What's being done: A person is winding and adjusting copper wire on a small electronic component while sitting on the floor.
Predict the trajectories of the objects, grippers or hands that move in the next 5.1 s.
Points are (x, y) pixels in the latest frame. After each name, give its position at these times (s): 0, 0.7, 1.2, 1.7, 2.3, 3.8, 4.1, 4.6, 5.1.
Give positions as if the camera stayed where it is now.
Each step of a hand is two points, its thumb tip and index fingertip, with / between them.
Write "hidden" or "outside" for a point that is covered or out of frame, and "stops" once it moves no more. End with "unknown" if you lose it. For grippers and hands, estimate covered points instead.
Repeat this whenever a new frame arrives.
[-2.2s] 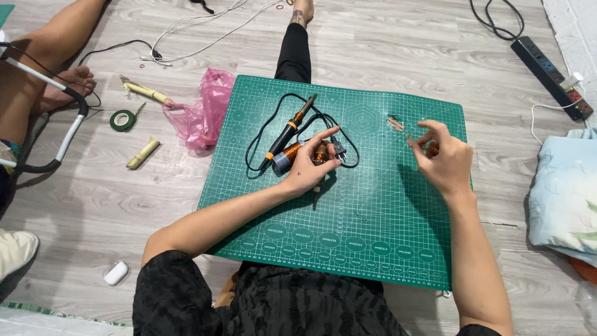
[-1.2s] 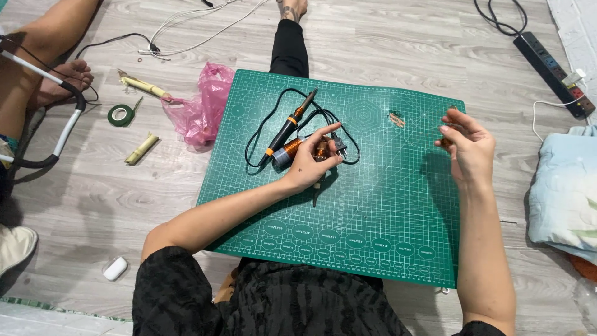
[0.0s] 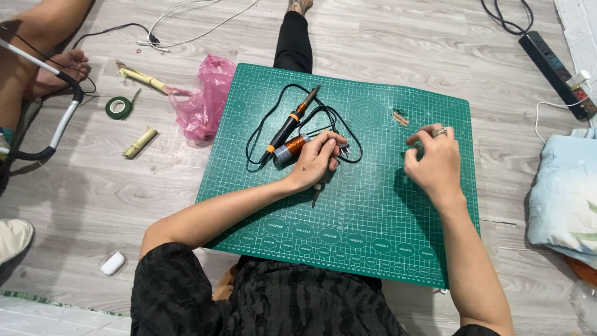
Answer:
small motor armature with copper windings: (327, 155) (326, 161) (325, 167) (329, 152) (333, 156) (349, 167) (344, 159) (353, 178) (341, 162)
small bundle of copper wire: (443, 155) (439, 166) stops
left hand: (330, 141)/(346, 139) (352, 188)/(366, 187) (336, 165)/(342, 155) (335, 152)/(341, 138) (343, 160)/(347, 144) (352, 176)/(350, 163) (347, 165)/(347, 149) (356, 188)/(358, 170) (353, 171)/(346, 152)
right hand: (416, 152)/(410, 147) (370, 181)/(364, 175) (360, 183)/(354, 181) (366, 172)/(358, 169) (375, 162)/(367, 163) (373, 173)/(364, 172) (373, 167)/(360, 168) (371, 171)/(362, 166) (369, 179)/(359, 179)

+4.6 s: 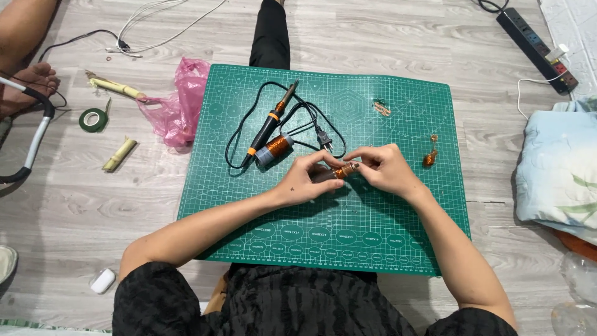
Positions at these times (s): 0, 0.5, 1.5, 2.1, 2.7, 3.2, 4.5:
small motor armature with copper windings: (338, 174) (325, 158) (337, 186) (329, 158) (340, 190) (341, 189) (326, 158)
left hand: (341, 183)/(342, 165) (337, 166)/(329, 147) (343, 199)/(342, 160) (335, 167)/(331, 153) (345, 204)/(347, 162) (349, 202)/(346, 182) (333, 165)/(329, 153)
right hand: (356, 165)/(346, 160) (353, 173)/(343, 175) (351, 158)/(352, 162) (355, 161)/(346, 163) (352, 167)/(355, 169) (358, 167)/(350, 168) (348, 164)/(341, 166)

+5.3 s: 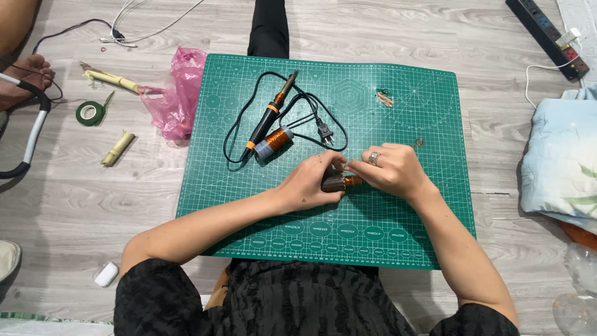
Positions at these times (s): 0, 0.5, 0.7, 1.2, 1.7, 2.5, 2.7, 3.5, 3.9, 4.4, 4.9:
small motor armature with copper windings: (341, 183) (336, 166) (329, 154) (331, 153) (341, 179) (343, 185) (340, 178) (326, 154) (330, 152) (324, 147) (319, 141)
left hand: (342, 193)/(344, 163) (341, 174)/(340, 158) (338, 163)/(333, 147) (334, 156)/(337, 143) (343, 183)/(349, 171) (346, 196)/(349, 175) (346, 189)/(346, 171) (335, 160)/(331, 144) (328, 153)/(336, 141) (330, 150)/(336, 147) (324, 142)/(332, 144)
right hand: (349, 163)/(354, 163) (347, 163)/(353, 166) (349, 155)/(349, 157) (352, 157)/(349, 159) (354, 152)/(357, 152) (353, 154)/(359, 159) (354, 154)/(360, 158) (350, 164)/(346, 167) (353, 164)/(347, 170) (343, 167)/(349, 158) (348, 162)/(344, 152)

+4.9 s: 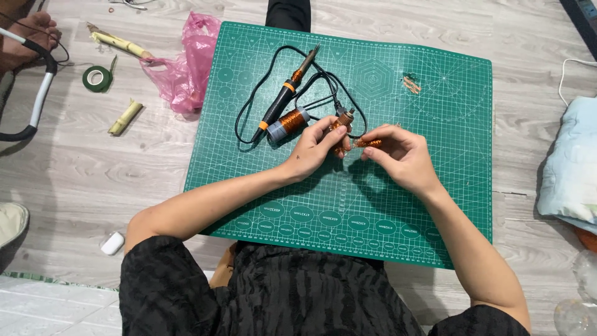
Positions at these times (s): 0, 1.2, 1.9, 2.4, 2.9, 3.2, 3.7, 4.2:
small motor armature with copper windings: (338, 126) (332, 130) (332, 127) (328, 126) (326, 125) stops
small bundle of copper wire: (372, 143) (384, 142) (384, 145) (390, 145) (388, 144) (392, 144) (374, 139) (404, 134)
left hand: (343, 128)/(351, 131) (352, 143)/(346, 124) (348, 136)/(345, 124) (344, 129)/(336, 120) (335, 124)/(334, 129) (335, 128)/(332, 127) (335, 128)/(331, 126) (332, 125)/(329, 123)
right hand: (367, 151)/(364, 140) (374, 142)/(368, 138) (363, 146)/(365, 138) (370, 138)/(373, 136) (371, 132)/(373, 131) (374, 129)/(375, 129) (379, 135)/(374, 138) (380, 132)/(382, 124)

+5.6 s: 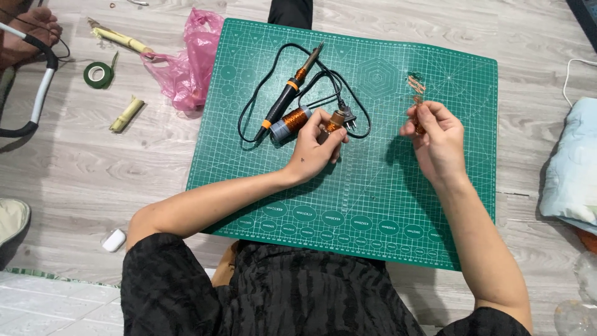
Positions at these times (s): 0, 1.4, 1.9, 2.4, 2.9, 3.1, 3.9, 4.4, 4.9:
small bundle of copper wire: (419, 123) (441, 101) (453, 93) (453, 159) (449, 173) (446, 158) (456, 113) (461, 123) (453, 125)
right hand: (422, 106)/(417, 106) (443, 105)/(448, 95) (463, 91)/(462, 84) (451, 158)/(448, 148) (450, 197)/(441, 183) (442, 183)/(435, 158) (480, 86)/(482, 85) (503, 86)/(506, 82) (482, 93)/(500, 73)

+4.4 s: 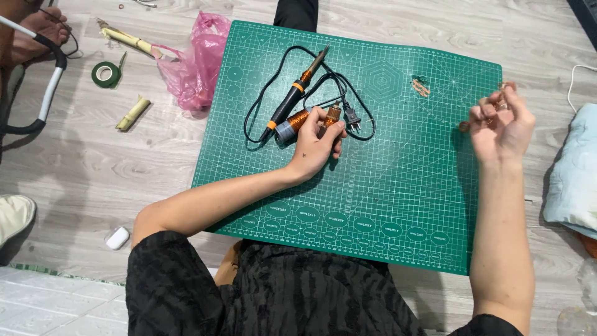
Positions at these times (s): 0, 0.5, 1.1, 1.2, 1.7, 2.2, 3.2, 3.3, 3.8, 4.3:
small motor armature with copper windings: (330, 119) (329, 120) (329, 120) (330, 120) (328, 119) (328, 120) (330, 119) (335, 121) (334, 122) (345, 143)
small bundle of copper wire: (465, 126) (457, 128) (457, 127) (462, 132) (464, 135) (465, 123) (434, 137) (425, 140) stops
left hand: (342, 125)/(335, 124) (341, 124)/(335, 123) (342, 124)/(334, 123) (342, 125)/(335, 123) (340, 122)/(334, 122) (341, 123)/(332, 123) (342, 123)/(337, 123) (346, 127)/(346, 124) (343, 129)/(347, 121) (359, 149)/(360, 137)
right hand: (508, 90)/(511, 87) (486, 97)/(505, 78) (495, 88)/(509, 81) (503, 86)/(514, 81) (487, 92)/(500, 79) (507, 85)/(510, 82) (492, 90)/(457, 79) (474, 101)/(446, 83) (453, 106)/(455, 106) (372, 154)/(367, 149)

